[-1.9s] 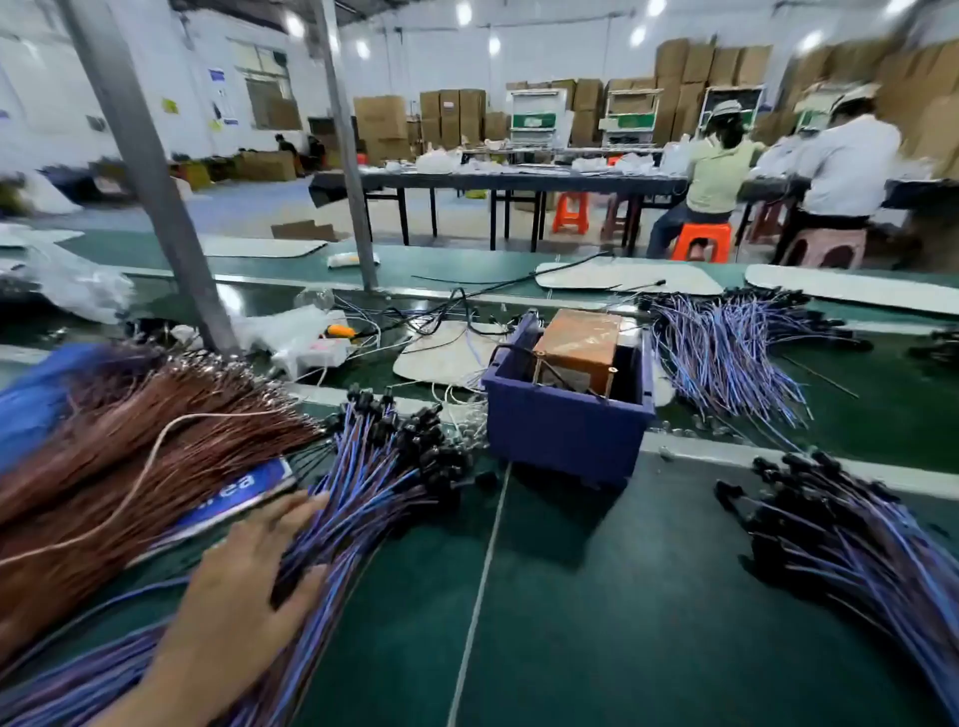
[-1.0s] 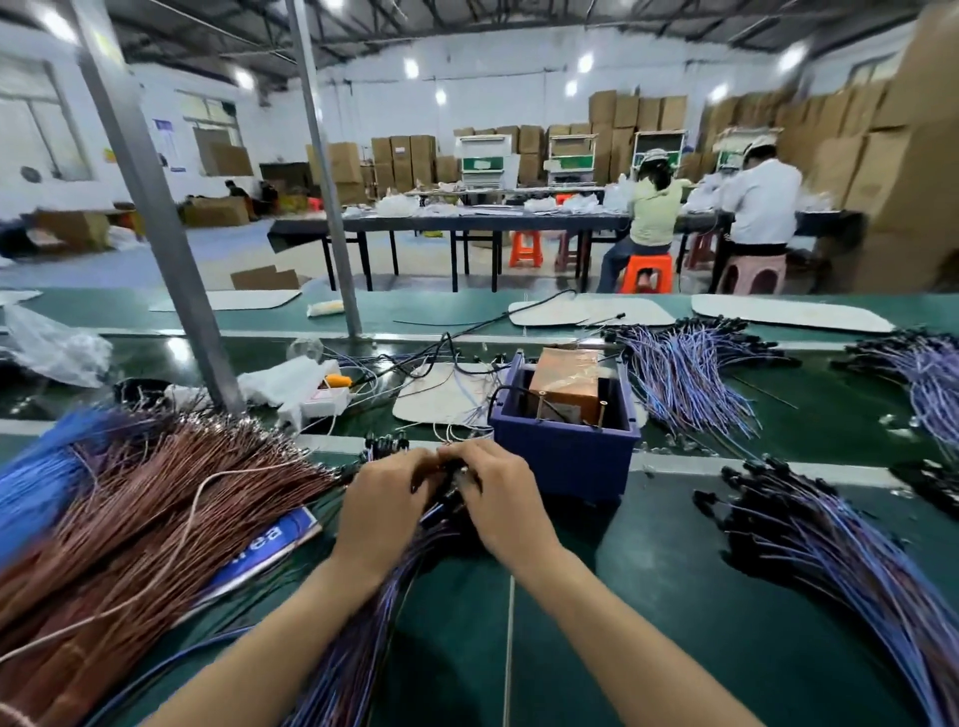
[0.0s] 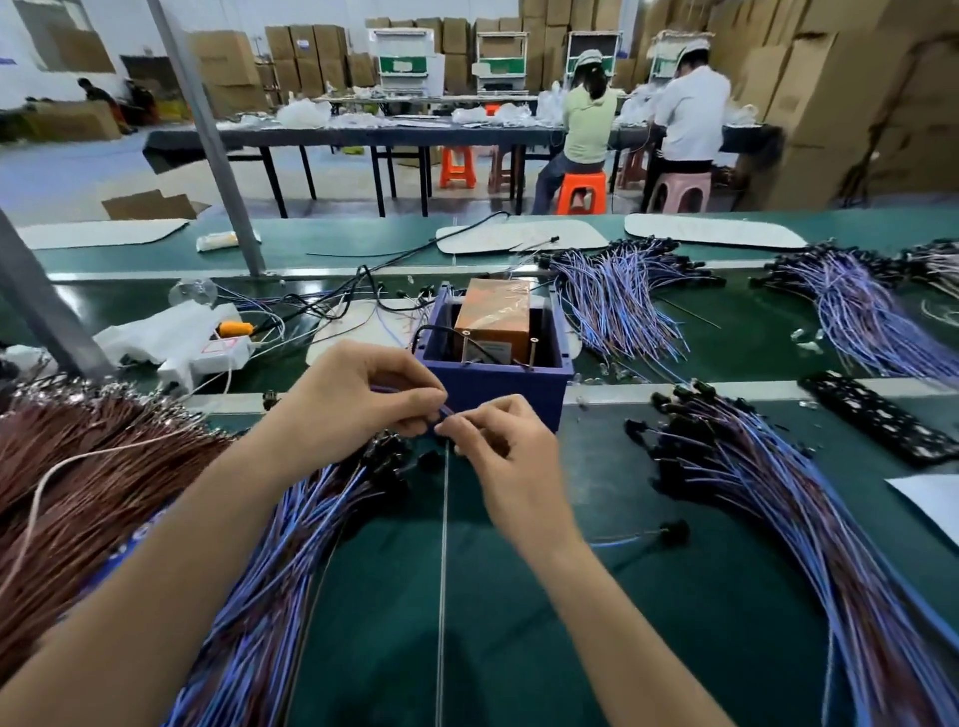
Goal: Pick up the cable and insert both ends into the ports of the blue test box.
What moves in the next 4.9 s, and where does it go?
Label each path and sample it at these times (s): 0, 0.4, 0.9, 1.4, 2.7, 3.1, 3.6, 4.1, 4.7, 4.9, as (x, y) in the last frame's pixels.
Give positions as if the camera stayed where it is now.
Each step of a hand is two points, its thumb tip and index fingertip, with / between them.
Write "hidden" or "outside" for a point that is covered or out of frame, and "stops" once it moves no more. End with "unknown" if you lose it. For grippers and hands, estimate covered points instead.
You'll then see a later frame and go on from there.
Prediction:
blue and brown cable with black lamp socket: (517, 502) (494, 550) (526, 543) (515, 530) (514, 518) (512, 524) (505, 527) (504, 527) (506, 533) (500, 595)
left hand: (440, 398)/(443, 394) (474, 412)/(474, 413) (465, 391)/(469, 395) (456, 390)/(458, 389) (463, 370)/(468, 382) (461, 372)/(466, 382) (462, 368)/(467, 381) (461, 360)/(463, 373) (462, 365)/(465, 382) (471, 454)/(476, 462)
right hand: (443, 418)/(436, 426) (470, 455)/(457, 445) (543, 417)/(543, 388) (527, 416)/(529, 381) (529, 420)/(535, 373) (532, 401)/(530, 374) (536, 406)/(531, 383) (534, 398)/(531, 378) (531, 403)/(526, 384) (518, 441)/(503, 463)

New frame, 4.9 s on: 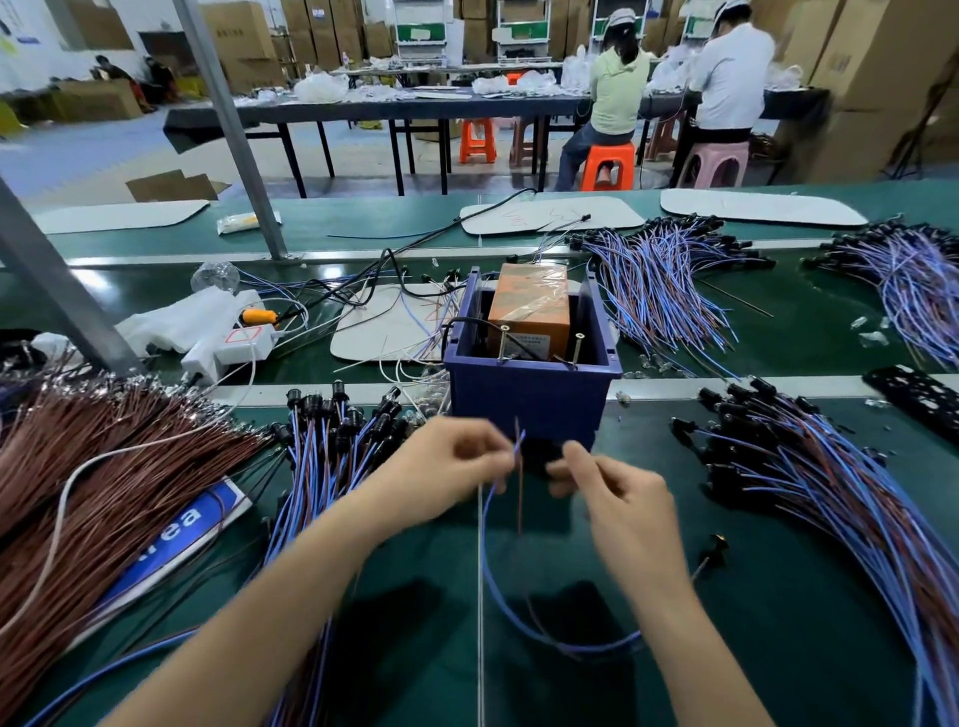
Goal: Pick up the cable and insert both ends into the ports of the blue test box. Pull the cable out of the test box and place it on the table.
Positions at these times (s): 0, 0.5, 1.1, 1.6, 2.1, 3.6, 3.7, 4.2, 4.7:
blue and brown cable with black lamp socket: (562, 645) (662, 705) (636, 651) (642, 672) stops
blue and brown cable with black lamp socket: hidden hidden (368, 457) (649, 568) (631, 589) (562, 579) (562, 580) (577, 623) (584, 630)
left hand: (512, 462)/(517, 470) (399, 516)/(404, 476) (402, 431)/(413, 395) (601, 650)/(583, 701) (569, 396)/(579, 373) (486, 367)/(500, 384) (485, 368)/(499, 384) (544, 388)/(558, 376) (547, 423)/(559, 420)
right hand: (563, 449)/(548, 474) (667, 580)/(649, 572) (662, 492)/(653, 489) (731, 368)/(724, 388) (606, 399)/(571, 406) (584, 398)/(568, 396) (583, 398)/(567, 396) (539, 416)/(528, 448) (543, 430)/(529, 452)

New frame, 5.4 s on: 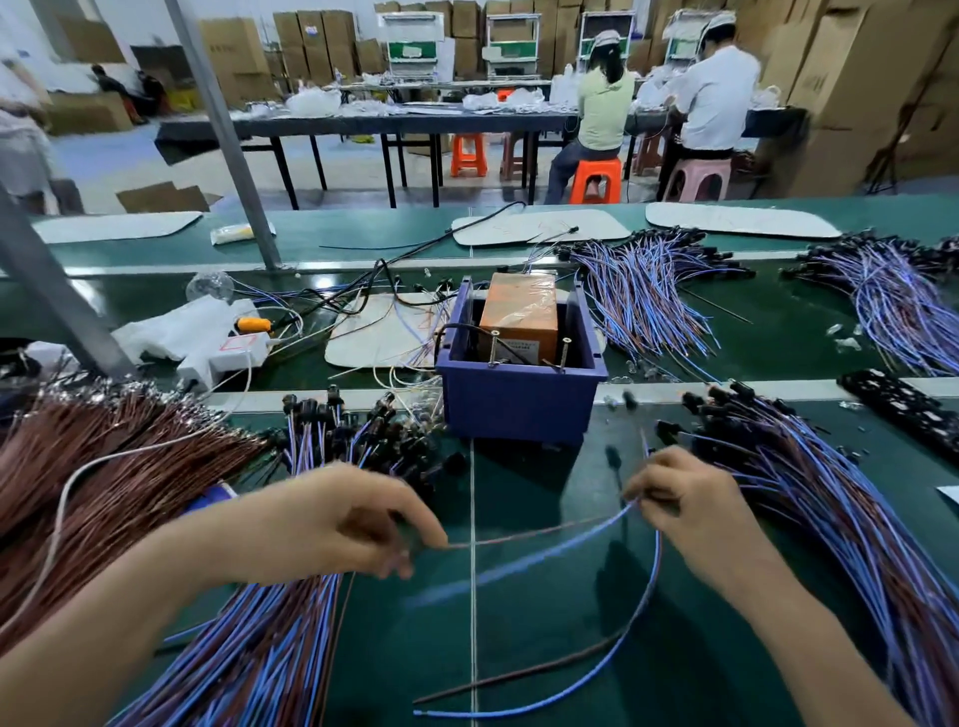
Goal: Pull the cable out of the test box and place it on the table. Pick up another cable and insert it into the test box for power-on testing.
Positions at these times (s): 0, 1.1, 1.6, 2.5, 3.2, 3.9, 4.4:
blue and brown cable with black lamp socket: (577, 534) (600, 570) stops
blue and brown cable with black lamp socket: hidden (325, 494) (545, 375) (680, 332) (534, 515) (558, 522) (559, 522)
left hand: (402, 561)/(449, 544) (343, 421)/(333, 406) (538, 456)/(541, 422) (506, 512)/(540, 494) (507, 435)/(516, 439) (477, 386)/(488, 395) (477, 385)/(488, 394)
right hand: (651, 506)/(631, 502) (542, 536)/(497, 545) (552, 345)/(507, 349) (697, 219)/(670, 223) (506, 447)/(510, 447) (573, 404)/(566, 386) (570, 409)/(563, 390)

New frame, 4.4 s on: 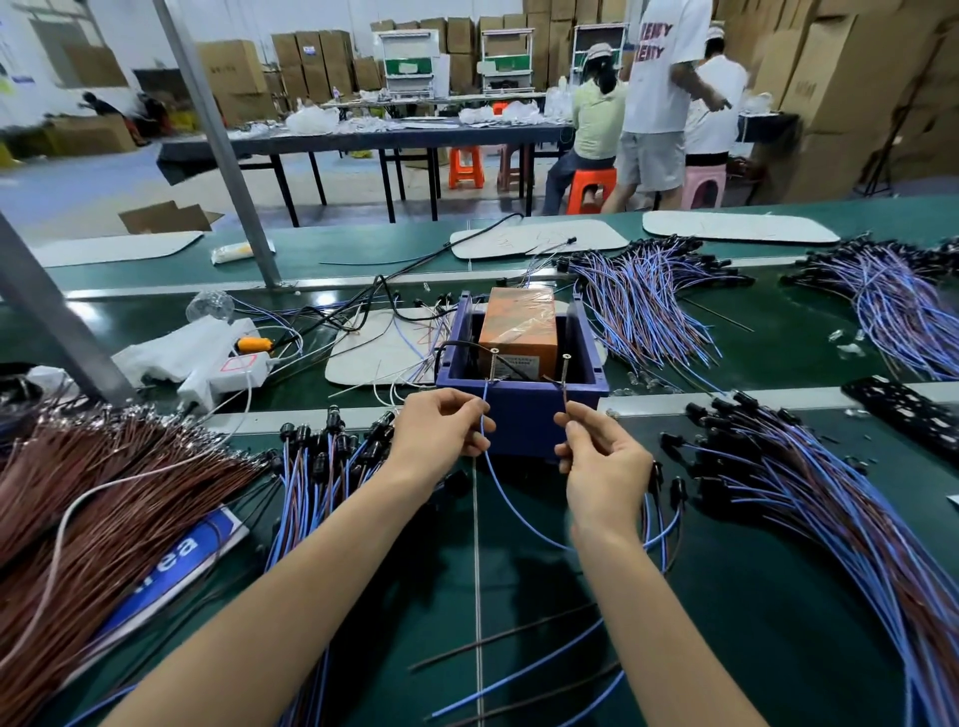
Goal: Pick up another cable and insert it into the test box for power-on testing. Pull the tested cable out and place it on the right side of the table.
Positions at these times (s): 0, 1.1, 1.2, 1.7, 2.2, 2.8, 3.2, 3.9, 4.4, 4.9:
blue and brown cable with black lamp socket: (563, 547) (605, 635) (590, 636) (602, 621) stops
blue and brown cable with black lamp socket: hidden hidden hidden (348, 502) (580, 602) (617, 504) (740, 361) (557, 536) (568, 526) (568, 530)
left hand: (478, 403)/(489, 412) (357, 536)/(418, 531) (380, 502)/(398, 473) (392, 463)/(410, 402) (580, 551)/(614, 569) (468, 605)/(523, 622) (550, 530)/(570, 483) (525, 438)/(538, 423) (495, 411)/(510, 412) (495, 411)/(511, 412)
right hand: (572, 425)/(565, 406) (654, 520)/(644, 510) (661, 521)/(641, 506) (551, 534)/(506, 537) (534, 453)/(519, 515) (705, 393)/(661, 380) (704, 352)/(658, 316) (522, 458)/(529, 408) (572, 428)/(567, 413) (575, 429)/(570, 414)

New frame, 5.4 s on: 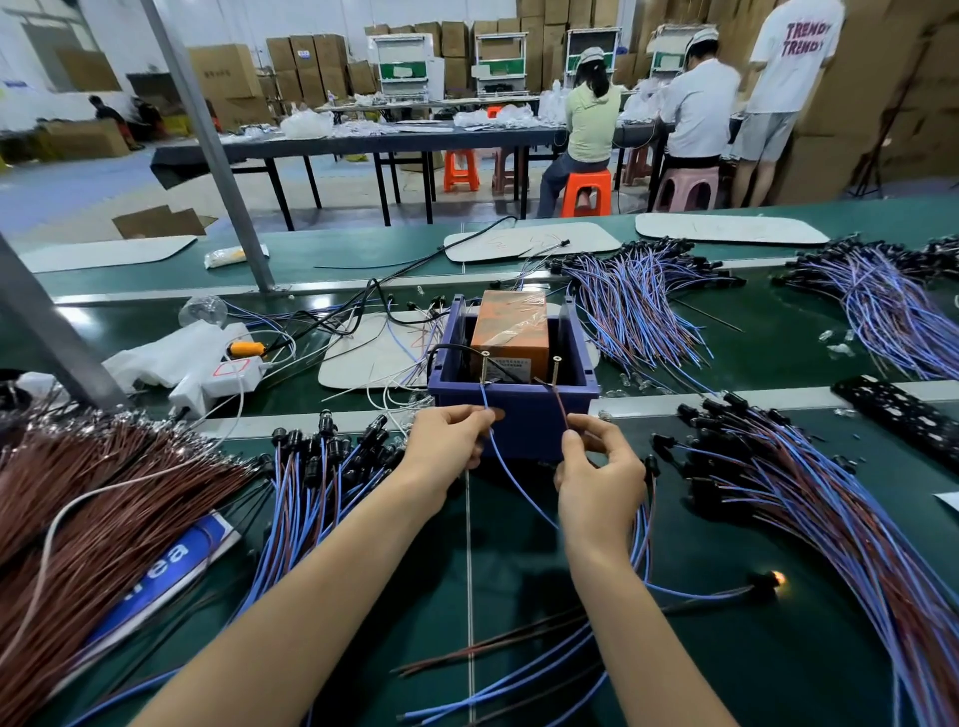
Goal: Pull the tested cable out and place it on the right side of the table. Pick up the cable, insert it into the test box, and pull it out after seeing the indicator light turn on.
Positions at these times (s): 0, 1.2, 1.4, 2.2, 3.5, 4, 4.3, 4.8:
blue and brown cable with black lamp socket: (559, 529) (551, 503) (583, 520) (586, 659) hidden hidden hidden hidden
blue and brown cable with black lamp socket: hidden hidden hidden hidden (582, 532) (745, 365) (699, 388) (551, 539)
left hand: (490, 411)/(506, 412) (443, 409)/(463, 396) (413, 515)/(435, 506) (356, 539)/(369, 504) (493, 698)/(516, 679) (516, 585)/(538, 517) (549, 503)/(550, 424) (508, 454)/(523, 465)
right hand: (568, 432)/(563, 419) (576, 558)/(575, 528) (663, 541)/(666, 521) (610, 573)/(568, 560) (657, 412)/(629, 411) (852, 291)/(820, 278) (674, 393)/(645, 411) (557, 479)/(521, 489)

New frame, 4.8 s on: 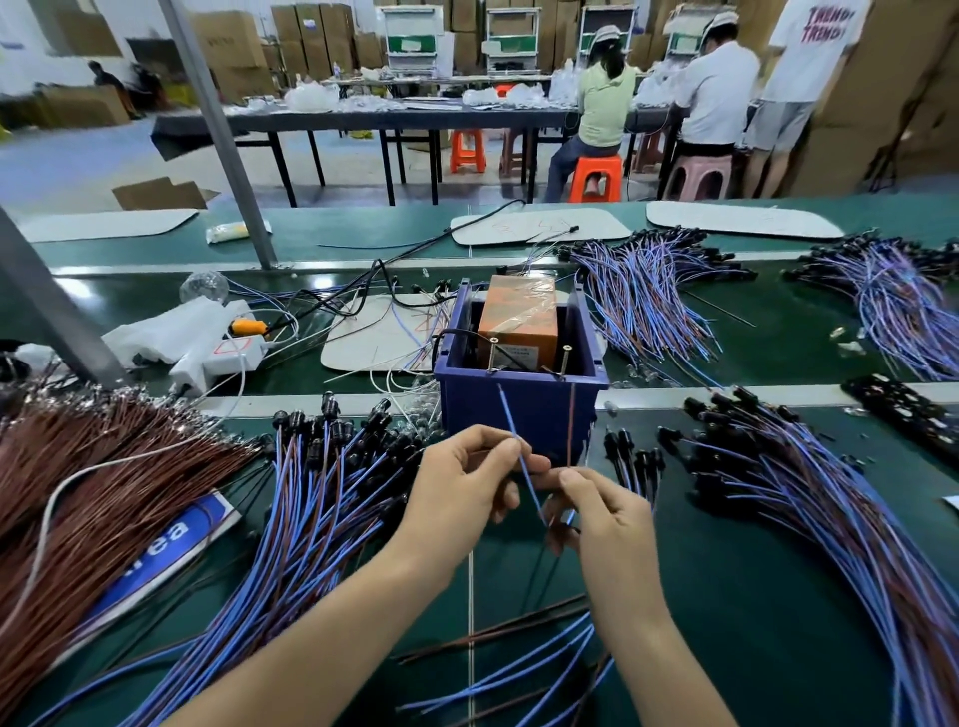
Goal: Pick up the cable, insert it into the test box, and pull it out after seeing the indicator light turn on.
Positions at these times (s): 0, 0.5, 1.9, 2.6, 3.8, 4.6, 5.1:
blue and brown cable with black lamp socket: (557, 532) (541, 520) (543, 558) (554, 587) stops
blue and brown cable with black lamp socket: hidden hidden hidden (325, 475) (748, 291) (550, 569) (552, 564)
left hand: (515, 444)/(530, 456) (485, 414)/(501, 422) (347, 435)/(343, 404) (354, 405)/(335, 369) (515, 507)/(559, 456) (541, 447)/(547, 470) (503, 403)/(529, 444)
right hand: (564, 471)/(527, 480) (556, 449)/(528, 446) (473, 591)/(470, 588) (425, 553)/(395, 592) (723, 303)/(705, 293) (532, 423)/(523, 422) (559, 413)/(548, 421)

